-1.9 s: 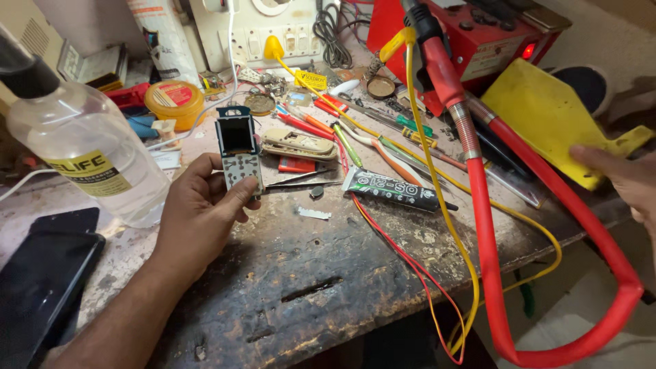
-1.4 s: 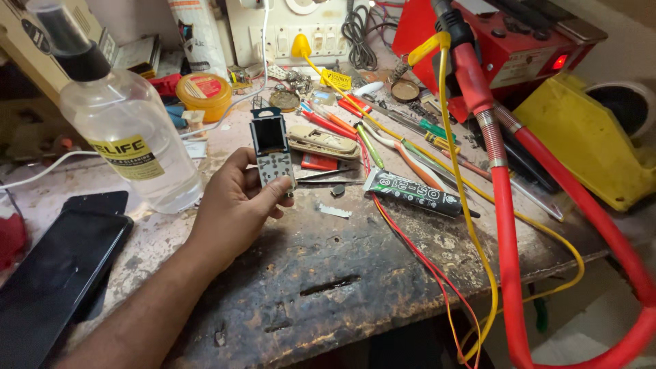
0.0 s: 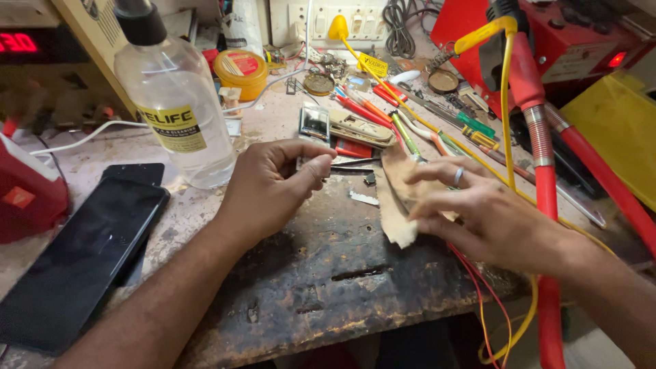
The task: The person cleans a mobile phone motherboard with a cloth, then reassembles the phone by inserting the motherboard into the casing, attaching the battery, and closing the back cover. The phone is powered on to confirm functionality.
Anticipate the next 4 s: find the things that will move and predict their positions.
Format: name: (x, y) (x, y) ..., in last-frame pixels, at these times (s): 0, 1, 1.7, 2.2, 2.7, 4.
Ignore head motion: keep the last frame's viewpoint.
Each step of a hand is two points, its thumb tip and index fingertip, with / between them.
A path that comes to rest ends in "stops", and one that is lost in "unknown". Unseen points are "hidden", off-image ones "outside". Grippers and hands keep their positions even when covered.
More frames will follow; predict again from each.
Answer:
phone motherboard with screen and keypad: (315, 138) (334, 166) (333, 150) (335, 168) stops
beige cleaning cloth: (402, 195) (374, 206) (383, 202) (375, 215) (380, 206) (376, 213)
left hand: (327, 162)/(333, 156) (343, 192)/(343, 197) (339, 173)/(340, 144) (338, 196)/(345, 162) (334, 189)/(339, 160) (327, 174)/(345, 161)
right hand: (424, 229)/(418, 222) (395, 198)/(375, 195) (371, 185)/(358, 164) (362, 201)/(325, 176) (367, 184)/(362, 167) (360, 206)/(340, 197)

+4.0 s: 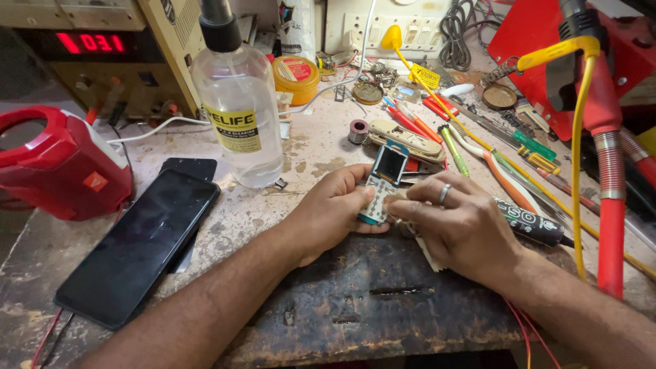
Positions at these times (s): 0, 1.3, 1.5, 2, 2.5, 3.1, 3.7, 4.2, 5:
phone motherboard with screen and keypad: (382, 183) (385, 188) (382, 187) (379, 195) (376, 201) (378, 196) (376, 199) stops
beige cleaning cloth: (424, 234) (439, 224) (441, 209) (414, 212) (410, 212) (412, 219) (411, 215) (404, 203) (402, 204)
left hand: (374, 188)/(393, 176) (385, 182)/(398, 181) (386, 195)/(392, 170) (383, 201)/(396, 181) (386, 207)/(403, 190) (384, 201)/(401, 184) (382, 207)/(397, 190) (381, 205)/(399, 183) (379, 201)/(397, 188)
right hand: (407, 225)/(387, 213) (427, 197)/(408, 175) (439, 179)/(425, 153) (417, 213)/(387, 186) (416, 213)/(383, 185) (415, 220)/(382, 194) (412, 210)/(381, 180) (416, 205)/(381, 176) (412, 210)/(377, 175)

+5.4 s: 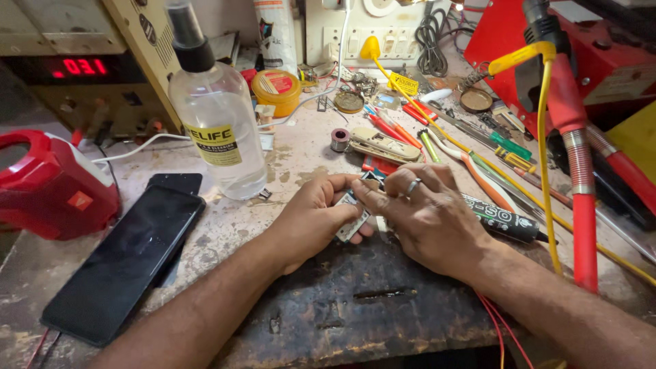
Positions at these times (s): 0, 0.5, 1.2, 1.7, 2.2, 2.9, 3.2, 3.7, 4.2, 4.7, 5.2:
beige cleaning cloth: (382, 215) (389, 217) (394, 222) (401, 227) (402, 225) (403, 222) (401, 225) (400, 229) (400, 229) (403, 230) (420, 219)
right hand: (395, 215)/(359, 184) (398, 212)/(362, 185) (393, 217)/(360, 196) (394, 215)/(366, 196) (393, 209)/(370, 197) (398, 199)/(377, 185) (394, 204)/(374, 194) (394, 208)/(374, 200) (394, 209)/(374, 200) (399, 209)/(376, 204) (421, 188)/(397, 175)

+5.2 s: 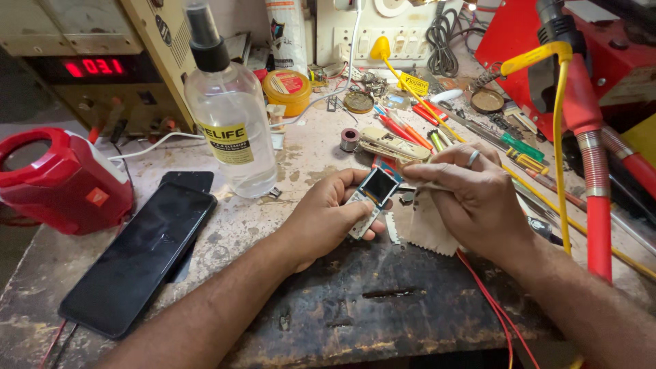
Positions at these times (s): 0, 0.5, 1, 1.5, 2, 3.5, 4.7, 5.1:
beige cleaning cloth: (430, 220) (415, 223) (407, 221) (410, 218) (403, 217) (411, 222) (413, 209) (435, 199)
right hand: (432, 189)/(407, 175) (410, 210)/(387, 183) (405, 210)/(375, 178) (403, 212)/(378, 174) (402, 217)/(370, 191) (404, 207)/(377, 172) (410, 204)/(376, 180) (433, 169)/(431, 136)

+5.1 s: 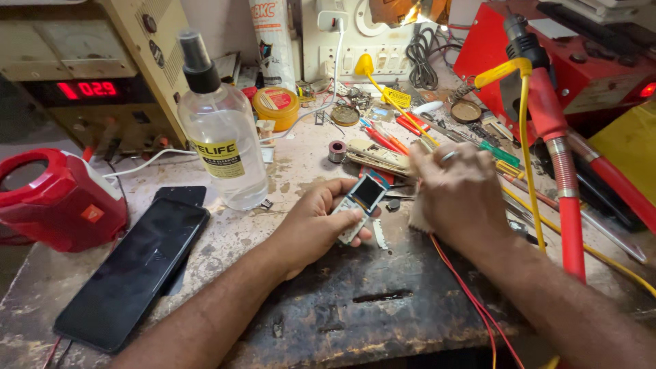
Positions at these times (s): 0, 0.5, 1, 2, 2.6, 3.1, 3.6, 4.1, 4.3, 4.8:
phone motherboard with screen and keypad: (360, 205) (350, 187) (362, 184) (332, 169) (340, 178) (328, 169) (335, 154) (336, 165) (338, 171) (347, 157)
beige cleaning cloth: (420, 205) (447, 201) (459, 220) stops
beige phone cover: (379, 155) (379, 155) (379, 155) (399, 137) (373, 146) stops
small metal shield plate with label: hidden hidden hidden hidden (391, 167) (391, 156) (381, 163) (355, 197) (355, 194) (358, 183)
left hand: (361, 213)/(372, 192) (338, 188)/(347, 168) (359, 196)/(360, 173) (328, 174)/(326, 156) (333, 181)/(333, 163) (345, 179)/(324, 163) (331, 168)/(336, 135) (339, 189)/(345, 144) (345, 200)/(352, 148) (332, 166)/(342, 169)
right hand: (416, 177)/(414, 146) (423, 167)/(439, 149) (390, 198)/(384, 200) (417, 142)/(427, 135) (393, 174)/(384, 159) (396, 163)/(393, 142) (394, 172)/(387, 152) (373, 190)/(368, 179) (371, 185)/(368, 178) (370, 192)/(363, 174)

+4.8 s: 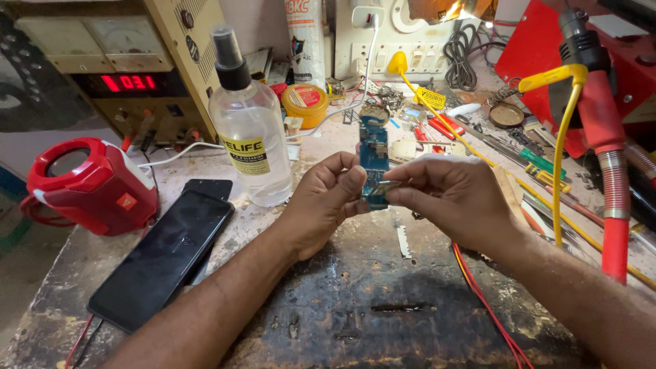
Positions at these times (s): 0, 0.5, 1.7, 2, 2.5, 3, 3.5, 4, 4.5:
phone motherboard with screen and keypad: (374, 160) (388, 156) (388, 150) stops
small metal shield plate with label: (383, 188) (387, 178) stops
left hand: (358, 169)/(367, 172) (366, 173)/(376, 162) (368, 178)/(379, 159) (368, 175)/(381, 158) (368, 176)/(380, 157) (369, 175)/(381, 157) (370, 174)/(380, 157) (375, 181)/(382, 158) (373, 180)/(382, 160)
right hand: (395, 197)/(389, 178) (401, 186)/(402, 166) (401, 180)/(401, 161) (401, 179)/(401, 160) (402, 177)/(403, 159) (400, 177)/(403, 159) (401, 177)/(403, 160) (401, 181)/(402, 160) (398, 184)/(402, 159)

